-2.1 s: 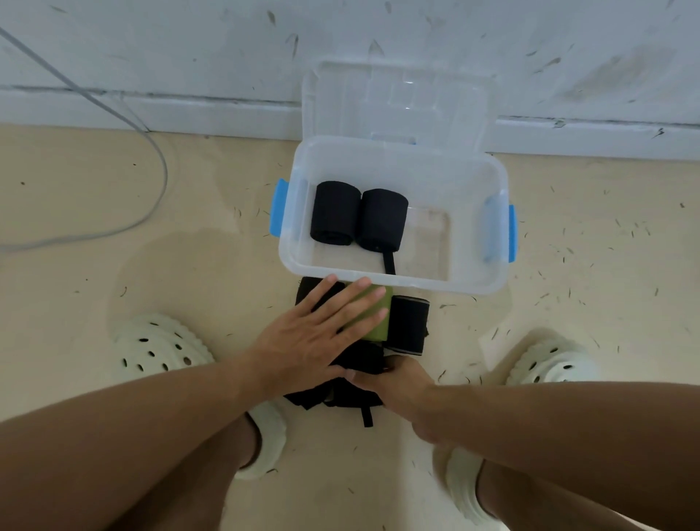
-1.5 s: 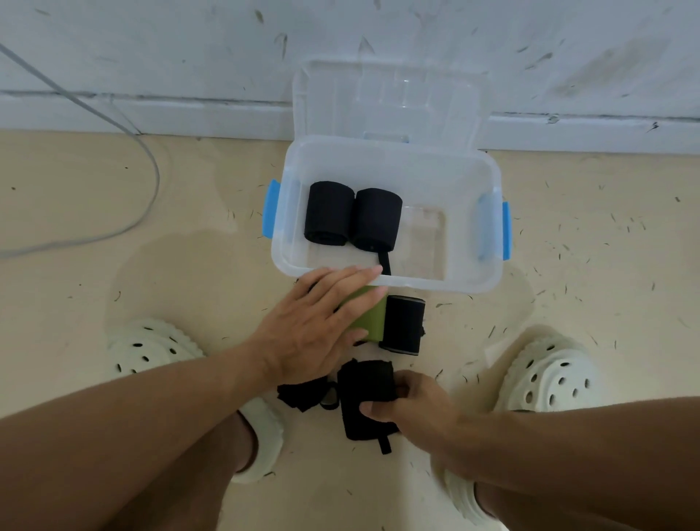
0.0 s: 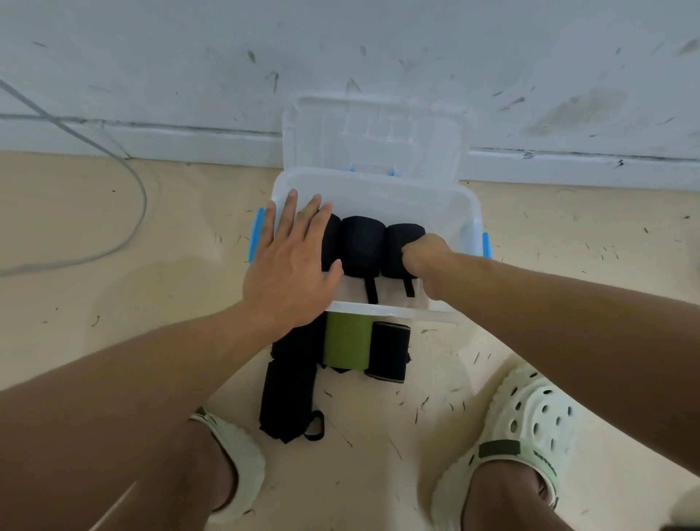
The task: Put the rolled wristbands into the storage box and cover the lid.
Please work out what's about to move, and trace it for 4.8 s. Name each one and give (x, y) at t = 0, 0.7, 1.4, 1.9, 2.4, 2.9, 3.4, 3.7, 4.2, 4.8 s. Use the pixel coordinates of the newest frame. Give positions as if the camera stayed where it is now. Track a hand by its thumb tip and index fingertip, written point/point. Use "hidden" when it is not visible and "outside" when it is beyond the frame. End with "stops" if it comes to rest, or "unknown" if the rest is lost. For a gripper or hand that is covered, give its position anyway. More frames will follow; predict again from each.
black rolled wristband: (288, 399) (288, 399) (316, 411) (345, 237) (302, 279) (320, 285) stops
green rolled wristband: (348, 339) (348, 339) (348, 339) (348, 339) (348, 339) (348, 339) (348, 339) (347, 342) (333, 398) (328, 400)
left hand: (336, 256)/(321, 200) (224, 323)/(220, 313) (283, 373)/(299, 377) (267, 222)/(266, 196) (263, 221)/(254, 202) (273, 229)/(261, 206) (333, 326)/(342, 288) (323, 328)/(339, 289) (319, 323)/(338, 289) (317, 318)/(339, 289)
right hand: (412, 264)/(416, 264) (286, 390)/(325, 375) (317, 414)/(336, 369) (342, 242)/(353, 210) (317, 294)/(307, 252) (327, 262)/(320, 255) (350, 370)/(345, 323) (354, 378)/(348, 339) (334, 421)/(337, 395) (333, 422)/(339, 366)

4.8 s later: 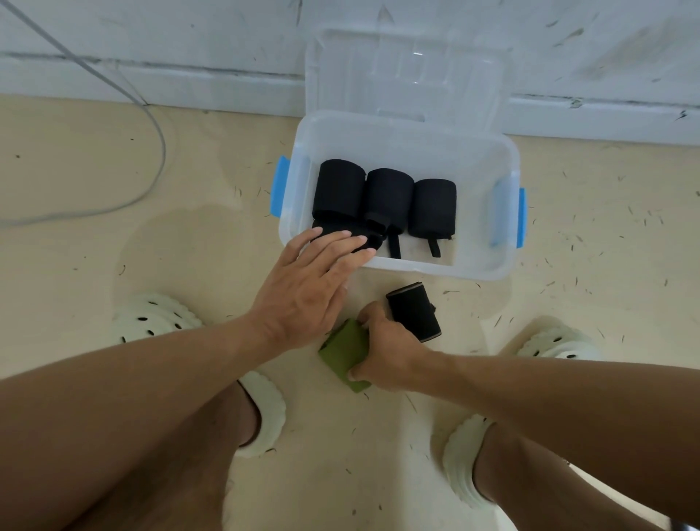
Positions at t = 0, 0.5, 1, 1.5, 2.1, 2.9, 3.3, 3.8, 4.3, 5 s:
green rolled wristband: (347, 354) (419, 211) (404, 244) (398, 248) (409, 250) stops
black rolled wristband: (312, 290) (312, 290) (312, 290) (312, 290) (312, 290) (339, 322) (350, 331) (406, 271) (372, 205) (380, 205)
left hand: (339, 273)/(362, 244) (314, 221)/(309, 172) (311, 229)/(315, 181) (312, 227)/(317, 183) (246, 237)/(246, 233) (307, 322)/(314, 320) (314, 348)/(341, 323) (369, 295)/(387, 273) (396, 249)/(336, 158) (393, 249)/(365, 185)
right hand: (352, 374)/(358, 322) (411, 250)/(437, 184) (413, 267)/(400, 228) (393, 253)/(386, 230) (371, 232)/(360, 231) (331, 337)/(343, 327) (348, 354)/(353, 307) (389, 303)/(408, 249) (366, 195)/(389, 197) (370, 202)/(389, 217)

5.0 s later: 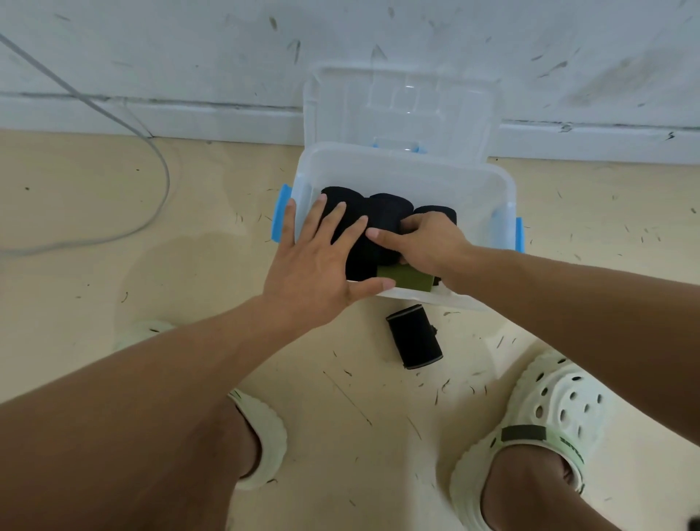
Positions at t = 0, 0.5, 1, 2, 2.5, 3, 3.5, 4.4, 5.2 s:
black rolled wristband with gray trim: (413, 336) (413, 336) (411, 336) (441, 239) (425, 233) (427, 232) (427, 232) (427, 232) hidden
clear lid with blue handle: (400, 115) (400, 115) (400, 115) (400, 115) (400, 115) (400, 115) (400, 116) (393, 132) (404, 216)
left hand: (391, 274)/(363, 211) (375, 304)/(386, 236) (372, 300)/(387, 230) (406, 291)/(378, 228) (404, 295)/(381, 237) (406, 293)/(381, 238) (405, 293)/(381, 243) (408, 264)/(374, 198) (308, 205)/(286, 177)
right hand: (368, 228)/(387, 241) (396, 361)/(396, 359) (398, 342)/(421, 315) (426, 234)/(449, 227) (416, 221)/(421, 238) (432, 166)/(440, 121) (453, 134)/(463, 88) (443, 120)/(448, 105) (433, 290)/(449, 269)

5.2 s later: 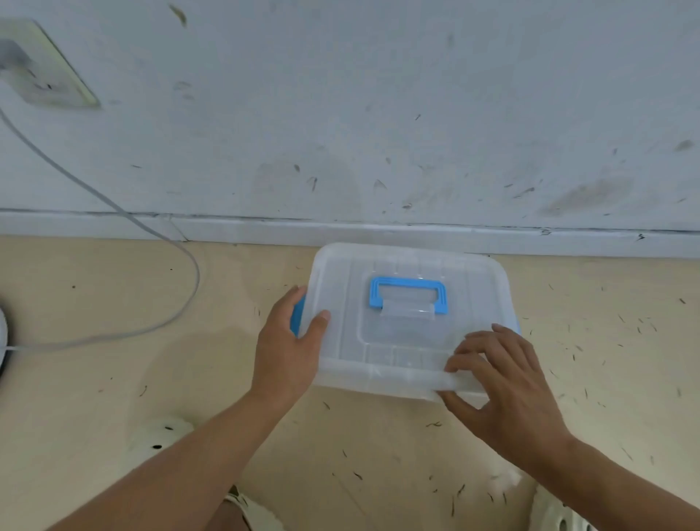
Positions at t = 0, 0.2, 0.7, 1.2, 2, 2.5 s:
clear lid with blue handle: (407, 317) (407, 320) (406, 326) (406, 327) (400, 280) (398, 261)
clear storage box with blue latches: (407, 328) (407, 328) (407, 328) (407, 336) (402, 292) (399, 274)
left hand: (321, 309)/(302, 284) (316, 314)/(301, 288) (314, 322)/(300, 295) (317, 319)/(297, 296) (319, 281)/(300, 260) (321, 262)/(304, 243)
right hand: (438, 390)/(451, 369) (442, 383)/(449, 376) (493, 335)/(519, 309) (496, 331)/(513, 324) (485, 278)/(496, 274) (480, 260)/(492, 260)

